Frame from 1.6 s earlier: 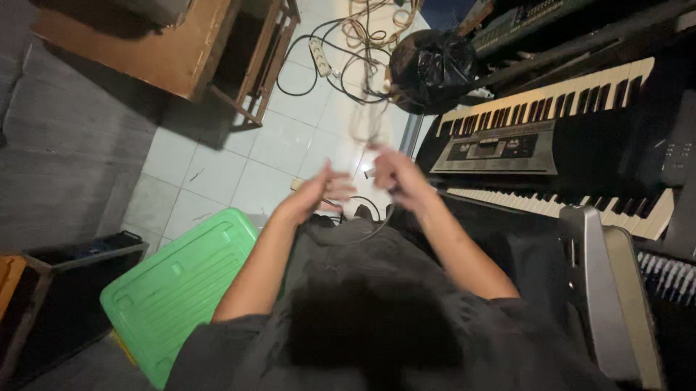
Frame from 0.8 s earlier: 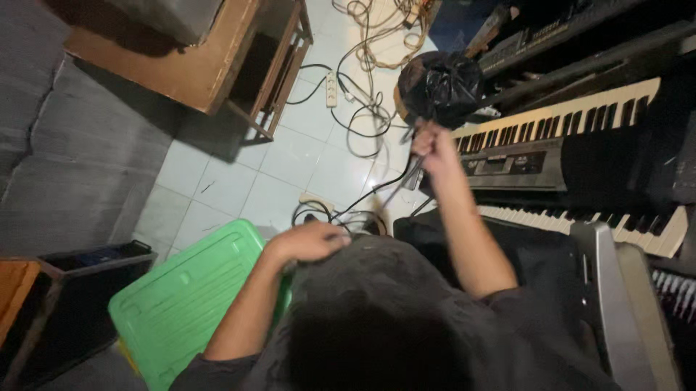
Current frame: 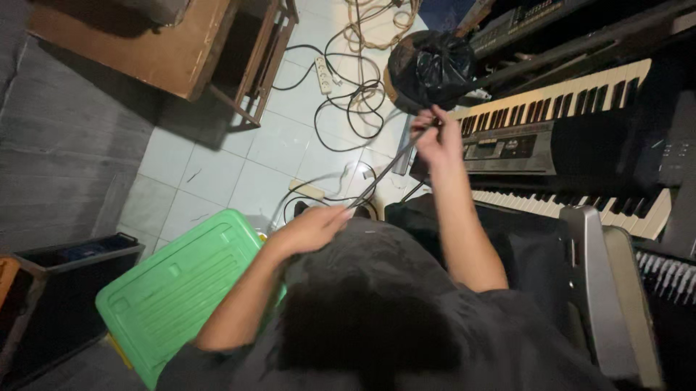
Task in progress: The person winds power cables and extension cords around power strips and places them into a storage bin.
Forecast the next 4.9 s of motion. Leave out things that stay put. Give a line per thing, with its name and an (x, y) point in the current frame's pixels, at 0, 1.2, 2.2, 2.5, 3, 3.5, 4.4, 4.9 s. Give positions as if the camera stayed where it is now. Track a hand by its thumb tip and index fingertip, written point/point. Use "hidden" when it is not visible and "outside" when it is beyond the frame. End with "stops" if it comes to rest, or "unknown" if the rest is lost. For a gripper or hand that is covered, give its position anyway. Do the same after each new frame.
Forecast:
cream power strip with long black cord: (359, 198) (347, 186) (337, 198) (331, 185) (315, 182) (303, 176) (316, 195) (282, 183)
left hand: (342, 213)/(341, 222) (355, 190)/(339, 168) (289, 233)/(281, 245) (350, 199)/(353, 213) (293, 203)/(285, 189) (249, 232)/(246, 238) (332, 215)/(332, 212) (304, 206)/(308, 200)
right hand: (430, 110)/(431, 115) (383, 130)/(377, 136) (486, 113)/(479, 116) (385, 139)/(378, 135) (428, 121)/(416, 121) (561, 75)/(548, 89) (358, 198)/(363, 199) (322, 181)/(328, 183)

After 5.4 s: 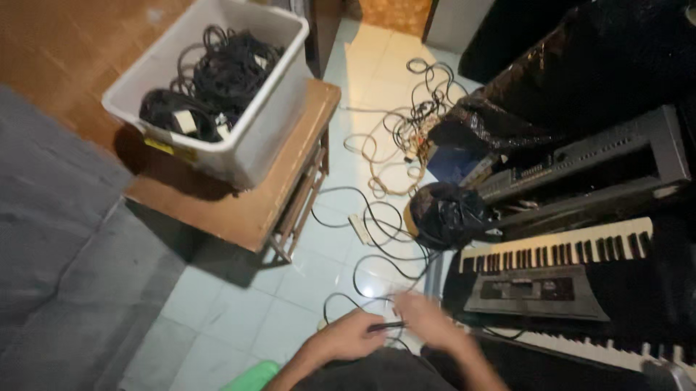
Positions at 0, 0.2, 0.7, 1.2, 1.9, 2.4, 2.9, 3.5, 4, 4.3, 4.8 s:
cream power strip with long black cord: (375, 324) (355, 309) (350, 312) (378, 293) (397, 302) (392, 305) (382, 296) (384, 300) (388, 311) (370, 300) (385, 293)
left hand: (371, 336)/(375, 330) (322, 320)/(313, 320) (321, 328)/(320, 320) (357, 311)/(351, 305) (369, 340)/(360, 337) (339, 348)/(333, 347) (355, 337)/(346, 336) (378, 314)/(373, 306) (394, 328)/(387, 322) (351, 328)/(347, 323) (370, 311)/(361, 309)
right hand: (405, 297)/(409, 297) (445, 292)/(442, 293) (414, 300)/(413, 298) (422, 275)/(415, 273) (473, 240)/(480, 245) (507, 221)/(507, 224) (482, 225)/(487, 228) (447, 236)/(441, 235) (445, 245)/(453, 253) (459, 240)/(453, 240) (447, 247)/(450, 250)

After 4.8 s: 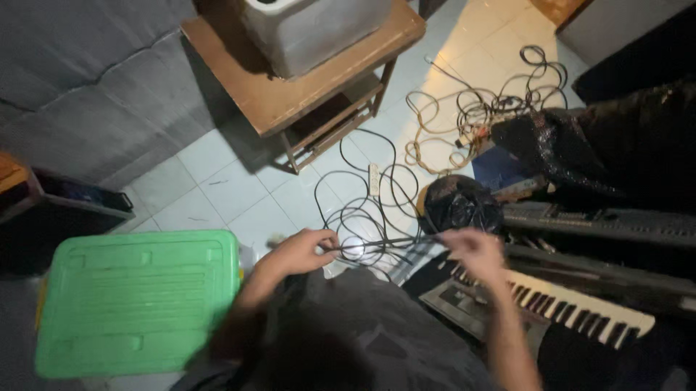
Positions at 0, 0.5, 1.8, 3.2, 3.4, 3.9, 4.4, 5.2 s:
cream power strip with long black cord: (364, 245) (404, 220) (375, 233) (458, 168) (459, 141) (459, 221) (426, 170) (375, 158)
left hand: (339, 252)/(334, 245) (396, 215)/(403, 204) (409, 234)/(406, 236) (448, 185)/(444, 158) (458, 161)/(450, 129) (438, 208)/(459, 194) (411, 178)/(416, 164) (348, 171)/(359, 153)
right hand: (450, 238)/(450, 243) (473, 244)/(471, 247) (409, 211)/(420, 193) (470, 199)/(480, 185) (430, 214)/(434, 210) (496, 177)/(495, 159) (454, 166)/(458, 149) (370, 179)/(373, 173)

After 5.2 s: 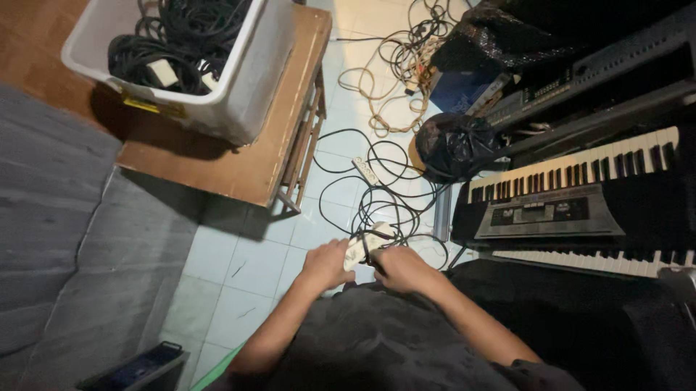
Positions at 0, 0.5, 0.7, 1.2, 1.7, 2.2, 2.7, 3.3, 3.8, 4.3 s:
cream power strip with long black cord: (367, 244) (378, 264) (367, 208) (423, 241) (383, 224) (412, 202) (415, 246) (392, 249) (357, 212) (338, 175)
left hand: (351, 270)/(347, 245) (365, 290)/(364, 256) (363, 241)/(350, 209) (402, 268)/(402, 238) (369, 242)/(361, 221) (415, 241)/(409, 208) (408, 269)/(402, 250) (384, 263)/(377, 251) (355, 226)/(337, 221) (342, 188)/(338, 192)
right hand: (378, 271)/(376, 262) (390, 239)/(384, 231) (372, 250)/(366, 239) (425, 189)/(416, 175) (434, 256)/(420, 241) (406, 219)/(406, 214) (418, 211)/(412, 204) (427, 238)/(429, 224) (416, 244)/(405, 232) (388, 240)/(376, 221)

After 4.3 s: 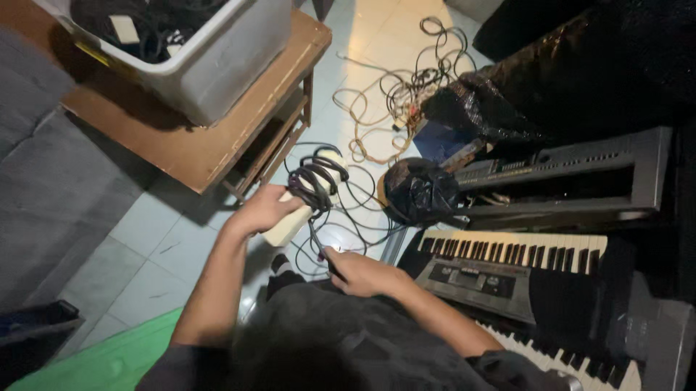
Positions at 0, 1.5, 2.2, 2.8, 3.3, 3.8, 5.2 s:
cream power strip with long black cord: (307, 195) (233, 83) (328, 138) (287, 132) (251, 114) (288, 174) (325, 185)
left hand: (307, 209)/(304, 212) (230, 108)/(229, 110) (328, 144)/(316, 146) (279, 140)/(284, 152) (233, 117)/(243, 114) (271, 170)/(285, 172) (313, 179)/(313, 179)
right hand: (337, 270)/(332, 249) (264, 179)/(262, 168) (368, 172)/(364, 165) (316, 178)/(312, 168) (288, 173)/(288, 171) (324, 163)/(325, 155) (359, 150)/(365, 156)

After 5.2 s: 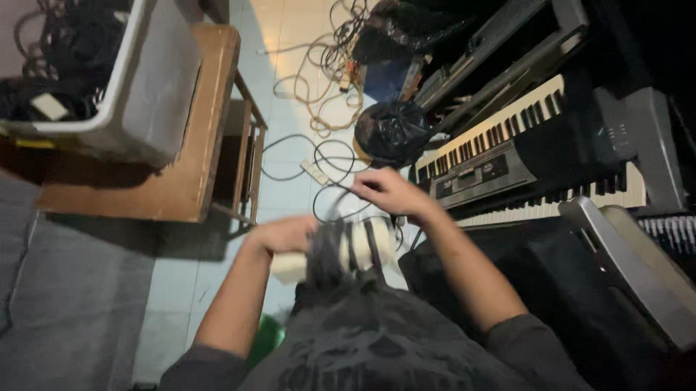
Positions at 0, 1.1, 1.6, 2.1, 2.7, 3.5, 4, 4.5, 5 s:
cream power strip with long black cord: (335, 250) (220, 144) (276, 165) (245, 122) (253, 149) (283, 179) (288, 197) (307, 205) (272, 143)
left hand: (320, 247)/(320, 245) (228, 163)/(221, 174) (247, 151)/(263, 144) (242, 136)/(236, 146) (251, 146)/(251, 164) (259, 189)/(271, 169) (273, 189)/(287, 182) (292, 209)/(286, 207) (268, 163)/(257, 159)
right hand: (353, 203)/(361, 203) (324, 197)/(318, 177) (330, 123)/(319, 121) (318, 106)/(321, 107) (290, 168)/(292, 164) (295, 177)/(304, 173) (316, 159)/(313, 149) (341, 173)/(337, 163) (320, 195)/(313, 179)

